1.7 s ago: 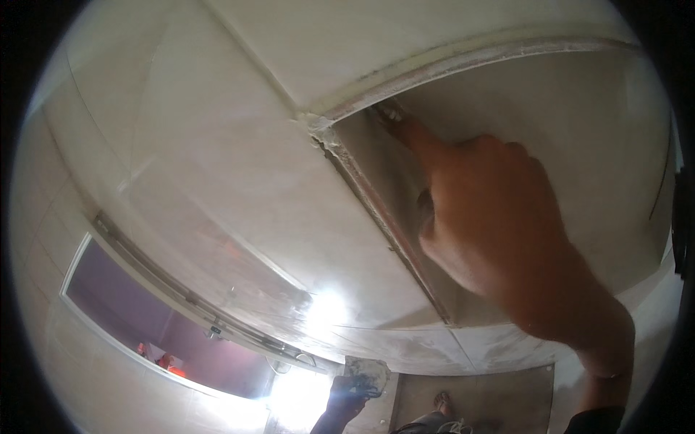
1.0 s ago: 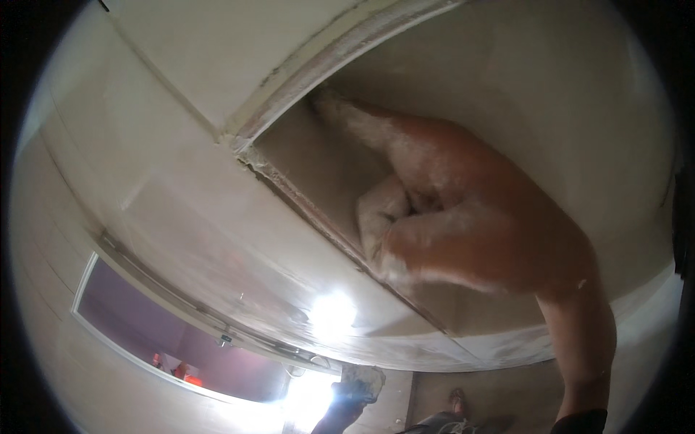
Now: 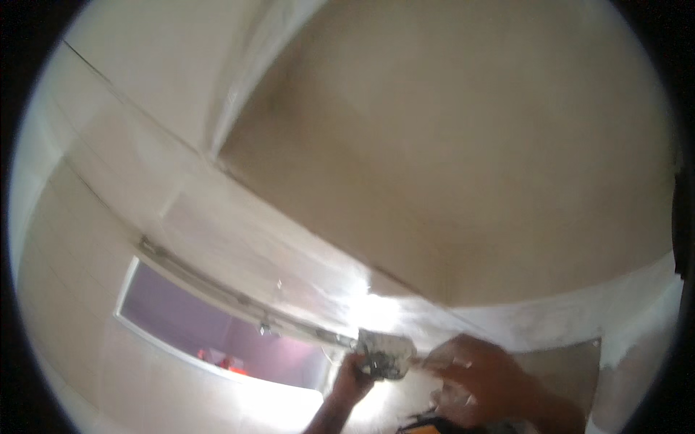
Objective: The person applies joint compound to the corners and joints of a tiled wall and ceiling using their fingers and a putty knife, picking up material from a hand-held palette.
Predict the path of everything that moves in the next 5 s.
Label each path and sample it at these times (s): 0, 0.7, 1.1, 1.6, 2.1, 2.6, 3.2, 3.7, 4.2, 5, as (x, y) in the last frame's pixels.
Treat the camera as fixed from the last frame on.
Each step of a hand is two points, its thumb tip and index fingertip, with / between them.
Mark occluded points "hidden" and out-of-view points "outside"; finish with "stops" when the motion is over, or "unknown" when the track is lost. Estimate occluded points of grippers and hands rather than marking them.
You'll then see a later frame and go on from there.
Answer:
grout-covered flat putty spreader: (384, 355) (404, 357) (390, 349) (393, 340) (408, 334) (404, 338) (397, 337) (389, 339) stops
left hand: (367, 360)/(373, 348) (356, 354)/(372, 341) (364, 354)/(373, 345) (369, 346)/(376, 336) (400, 356)/(388, 335) (390, 354)/(390, 340) (375, 345)/(380, 337) (363, 342)/(372, 337) (379, 351)/(375, 338) (368, 346)/(380, 339)
right hand: (436, 399)/(414, 369) (431, 414)/(431, 379) (345, 298)/(352, 144) (344, 204)/(300, 121) (396, 172)/(322, 106) (402, 171)/(323, 100) (387, 192)/(347, 77) (355, 201)/(305, 110) (400, 193)/(341, 129) (441, 189)/(412, 179)

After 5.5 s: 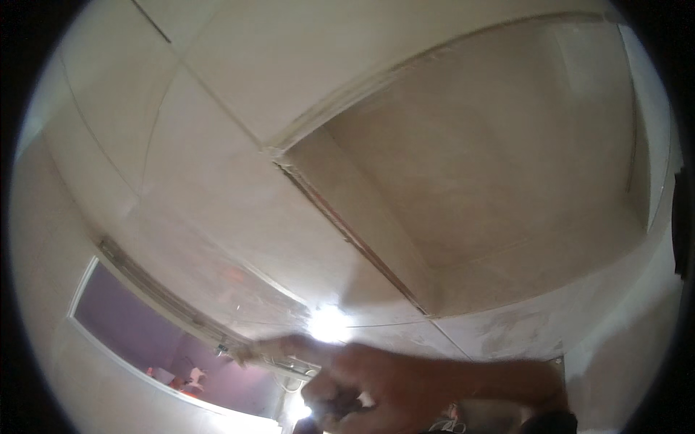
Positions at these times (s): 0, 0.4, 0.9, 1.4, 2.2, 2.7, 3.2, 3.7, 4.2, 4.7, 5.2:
grout-covered flat putty spreader: (349, 389) (352, 398) (385, 376) (360, 379) (347, 374) (345, 372) (337, 372) (337, 370) (339, 375) stops
left hand: (329, 376)/(341, 370) (352, 393)/(360, 384) (377, 381)/(382, 367) (346, 382)/(352, 386) (344, 375)/(350, 375) (342, 375)/(347, 372) (337, 375)/(341, 371) (338, 376)/(341, 369) (339, 381)/(343, 372) (342, 386)/(344, 375) (347, 386)/(347, 369)
right hand: (331, 413)/(276, 340) (435, 387)/(439, 369) (453, 402)/(440, 380) (407, 187)/(338, 155) (352, 223)/(319, 148) (367, 225)/(333, 145) (367, 212)/(328, 151) (384, 220)/(343, 168) (404, 182)/(357, 145) (400, 211)/(348, 159) (420, 244)/(374, 203)

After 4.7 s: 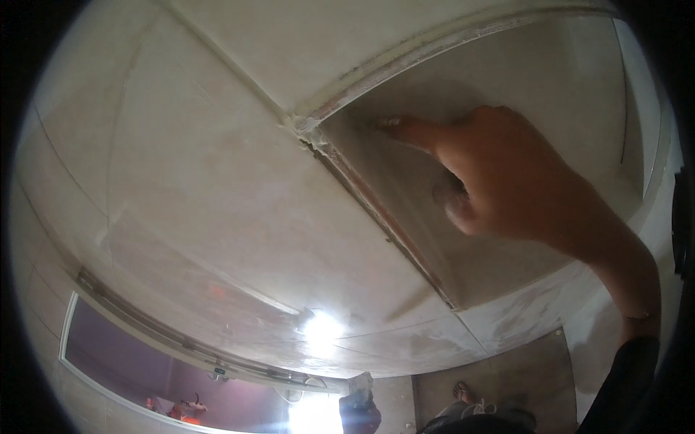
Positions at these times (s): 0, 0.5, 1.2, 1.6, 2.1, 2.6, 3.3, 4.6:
grout-covered flat putty spreader: (361, 388) (359, 388) (395, 404) (472, 397) (450, 409) (442, 410) stops
left hand: (363, 396)/(363, 382) (370, 394)/(366, 377) (386, 413)/(393, 405) (456, 413)/(459, 388) (444, 421)/(446, 407) (441, 421)/(437, 402) (438, 422)/(439, 409) (436, 426)/(437, 410)
right hand: (453, 185)/(390, 125) (469, 223)/(417, 180) (544, 345)/(530, 316) (552, 384)/(556, 356) (481, 280)/(463, 265) (481, 285)/(476, 270) (496, 289)/(488, 274) (482, 285)/(475, 270)

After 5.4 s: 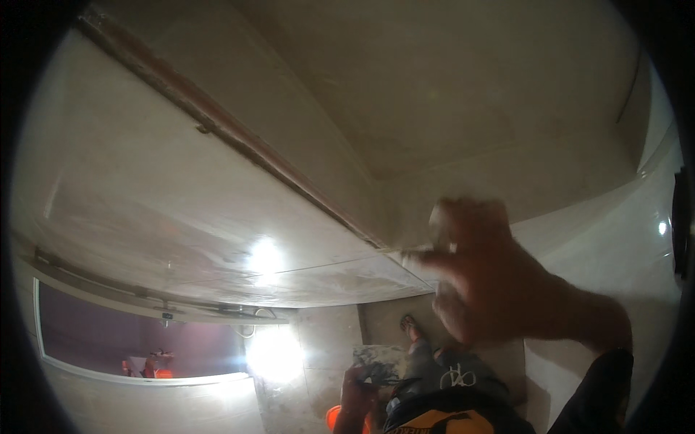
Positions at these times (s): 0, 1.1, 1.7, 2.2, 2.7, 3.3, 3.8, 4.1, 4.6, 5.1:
grout-covered flat putty spreader: (379, 363) (375, 365) (377, 372) (373, 370) (398, 348) (422, 333) (408, 331) (413, 333) (479, 342) (489, 347)
left hand: (374, 371)/(372, 362) (375, 376)/(374, 369) (377, 379)/(372, 373) (381, 377)/(378, 372) (393, 356)/(391, 349) (397, 342)/(401, 327) (400, 349)/(396, 328) (399, 353)/(395, 334) (461, 357)/(460, 341) (477, 364)/(476, 346)
right hand: (448, 283)/(427, 253) (448, 212)/(451, 190) (419, 228)/(414, 197) (477, 359)/(480, 348) (510, 313)/(522, 302) (431, 272)/(431, 225) (546, 227)/(548, 192) (615, 208)/(628, 181) (584, 227)/(586, 183) (595, 254)/(595, 220)

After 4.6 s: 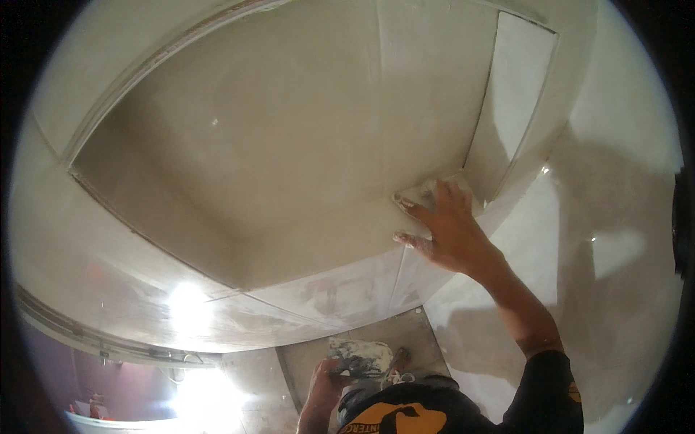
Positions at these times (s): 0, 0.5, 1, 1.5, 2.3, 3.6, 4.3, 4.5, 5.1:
grout-covered flat putty spreader: (359, 357) (368, 360) (363, 356) (358, 362) (365, 361) (380, 352) (368, 349) (369, 349) (376, 350)
left hand: (344, 372)/(342, 358) (360, 376)/(354, 360) (341, 360)/(345, 353) (335, 358)/(343, 356) (336, 357)/(347, 354) (351, 348)/(365, 343) (342, 350)/(359, 347) (344, 348)/(361, 346) (345, 350)/(366, 348)
right hand: (400, 237)/(402, 200) (423, 258)/(417, 229) (457, 258)/(457, 210) (483, 264)/(491, 236) (486, 225)/(485, 188) (403, 372)/(409, 351) (486, 131)/(506, 66) (474, 98)/(494, 45) (475, 110)/(498, 66)

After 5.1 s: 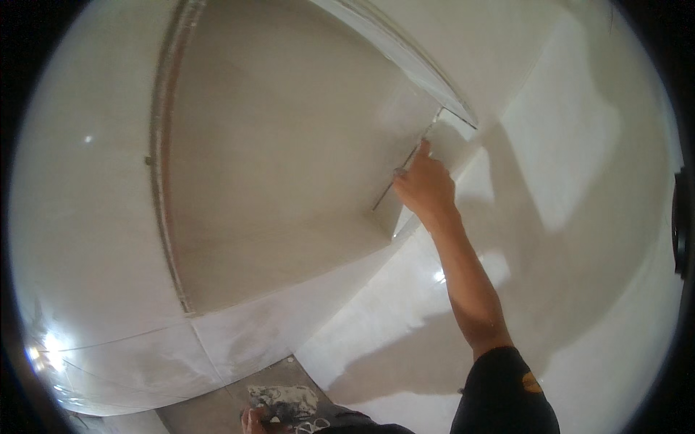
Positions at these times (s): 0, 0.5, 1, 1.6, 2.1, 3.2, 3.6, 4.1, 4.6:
grout-covered flat putty spreader: (282, 403) (291, 401) (291, 398) (294, 397) (292, 402) (277, 380) (287, 385) (252, 369) (247, 379)
left hand: (250, 407)/(270, 403) (253, 402)/(271, 399) (255, 397)/(273, 396) (259, 398)/(275, 397) (259, 402)/(273, 402) (249, 386)/(257, 372) (249, 381)/(261, 372) (235, 374)/(248, 369) (231, 384)/(242, 381)
right hand: (407, 171)/(434, 141) (392, 200)/(416, 164) (399, 185)/(422, 151) (391, 217)/(410, 180) (391, 205)/(416, 170) (342, 361)/(325, 316) (332, 400)/(309, 372) (341, 356)/(334, 312) (371, 186)/(392, 158)

